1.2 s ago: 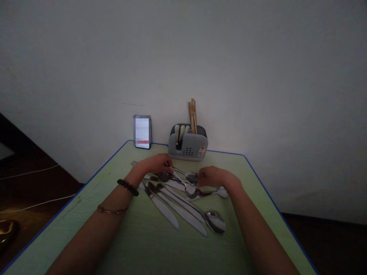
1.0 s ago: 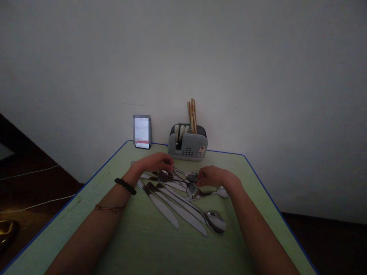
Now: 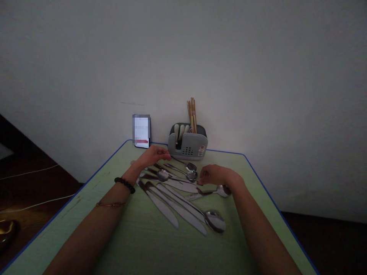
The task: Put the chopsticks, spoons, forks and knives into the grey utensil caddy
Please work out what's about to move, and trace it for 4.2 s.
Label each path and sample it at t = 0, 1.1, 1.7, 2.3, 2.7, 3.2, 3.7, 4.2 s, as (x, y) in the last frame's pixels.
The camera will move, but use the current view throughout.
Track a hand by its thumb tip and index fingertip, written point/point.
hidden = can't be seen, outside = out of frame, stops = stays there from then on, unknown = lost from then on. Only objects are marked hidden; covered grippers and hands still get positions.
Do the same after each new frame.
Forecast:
small steel spoon: (175, 179) (175, 179) (175, 179) (175, 179) (183, 180) (187, 180) stops
large steel spoon: (211, 192) (211, 192) (211, 192) (220, 190) (221, 190) (222, 192) (218, 190) (218, 190)
steel table knife: (161, 205) (161, 205) (161, 205) (164, 212) (164, 215) (163, 214) (164, 211) (164, 211)
steel table knife: (182, 212) (182, 212) (182, 212) (186, 220) (186, 230) (185, 225) (185, 220) (185, 218)
left hand: (171, 156)/(170, 158) (170, 154)/(168, 157) (166, 158)/(165, 156) (166, 195)/(171, 175) (167, 199)/(169, 172) (164, 192)/(167, 176) (163, 191)/(170, 184) (164, 194)/(173, 187)
right hand: (201, 183)/(202, 181) (199, 182)/(200, 181) (201, 180)/(203, 181) (199, 198)/(196, 182) (203, 193)/(202, 178) stops

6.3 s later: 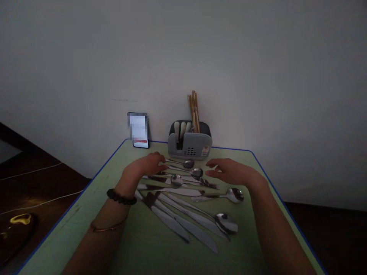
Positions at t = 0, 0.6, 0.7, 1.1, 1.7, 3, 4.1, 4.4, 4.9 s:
small steel spoon: (192, 183) (195, 182) (195, 183) (191, 168) (184, 103) (171, 127) (171, 122) stops
left hand: (167, 166)/(165, 163) (176, 186)/(179, 175) (175, 183)/(179, 175) (174, 152)/(174, 156) (173, 143)/(169, 129) (170, 149)/(170, 135) (170, 152)/(167, 138) (174, 168)/(170, 161) (177, 188)/(180, 182)
right hand: (206, 172)/(205, 166) (209, 180)/(209, 179) (208, 183)/(208, 181) (204, 172)/(207, 184) (203, 81)/(204, 87) (172, 122)/(169, 121) (174, 116)/(173, 113) (203, 171)/(199, 166) (213, 207)/(208, 196)

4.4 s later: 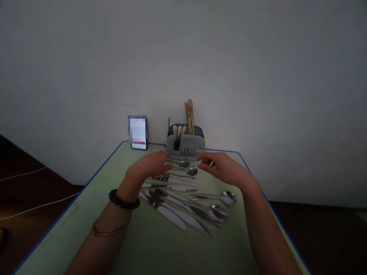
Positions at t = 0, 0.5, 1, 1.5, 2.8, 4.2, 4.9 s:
large steel spoon: (216, 197) (216, 197) (216, 197) (216, 192) (205, 157) (198, 147) (197, 145)
left hand: (173, 165)/(169, 160) (175, 183)/(177, 179) (170, 177)/(172, 170) (163, 165)/(162, 158) (196, 180)/(198, 176) (188, 153)/(178, 163) (185, 151)/(185, 151)
right hand: (198, 165)/(195, 162) (206, 199)/(203, 190) (206, 198)/(204, 188) (208, 186)/(206, 181) (204, 146)/(202, 146) (217, 141)/(213, 141) (216, 143)/(212, 140)

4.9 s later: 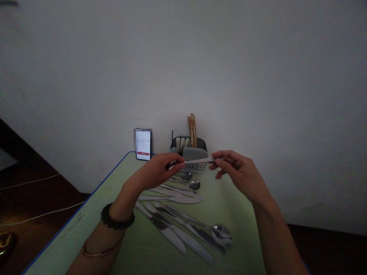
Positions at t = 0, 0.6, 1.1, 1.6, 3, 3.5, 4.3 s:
large steel spoon: (195, 161) (194, 164) (184, 139) (194, 157) (170, 143) (172, 144) (173, 137)
left hand: (185, 165)/(185, 166) (181, 169)/(176, 176) (171, 153)/(168, 137) (182, 157)/(173, 171) (171, 163)/(171, 149) (171, 164)/(171, 149) (182, 191)/(185, 180)
right hand: (215, 159)/(212, 155) (214, 158)/(213, 163) (198, 129)/(200, 131) (211, 142)/(211, 149) (170, 138)/(169, 141) (170, 138)/(167, 136) (199, 215)/(199, 206)

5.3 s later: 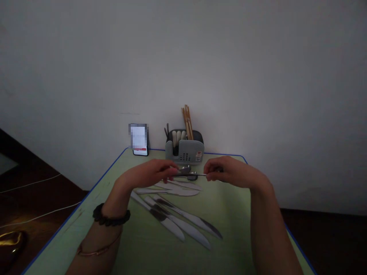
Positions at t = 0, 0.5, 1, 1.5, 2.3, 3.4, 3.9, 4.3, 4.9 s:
large steel spoon: (196, 174) (191, 170) (193, 172) (202, 160) (204, 146) (192, 152) stops
right hand: (209, 178)/(207, 179) (194, 171)/(192, 178) (196, 172)/(197, 179) (197, 155)/(197, 159) (200, 139)/(197, 145) (201, 140)/(203, 147) (202, 139)/(199, 144) (207, 135)/(202, 142) (207, 137)/(202, 144)

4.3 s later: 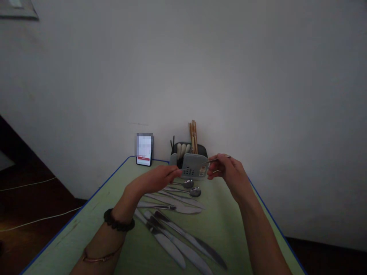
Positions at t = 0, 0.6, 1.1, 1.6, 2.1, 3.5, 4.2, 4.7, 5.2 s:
large steel spoon: (200, 166) (198, 166) (195, 165) (196, 164) (198, 161) (171, 147) (174, 146) (176, 143) (176, 143)
left hand: (182, 171)/(176, 181) (184, 171)/(174, 184) (180, 176)/(180, 173) (180, 174)/(173, 184) (174, 178)/(169, 185) (171, 170)/(170, 155) (171, 171)/(170, 155) (170, 175)/(170, 166) unknown
right hand: (216, 152)/(210, 159) (215, 154)/(210, 160) (216, 156)/(212, 158) (217, 153)/(211, 159) (223, 151)/(217, 156) (167, 141)/(167, 149) (175, 141)/(172, 141) (179, 149)/(174, 148) (196, 193)/(191, 190)

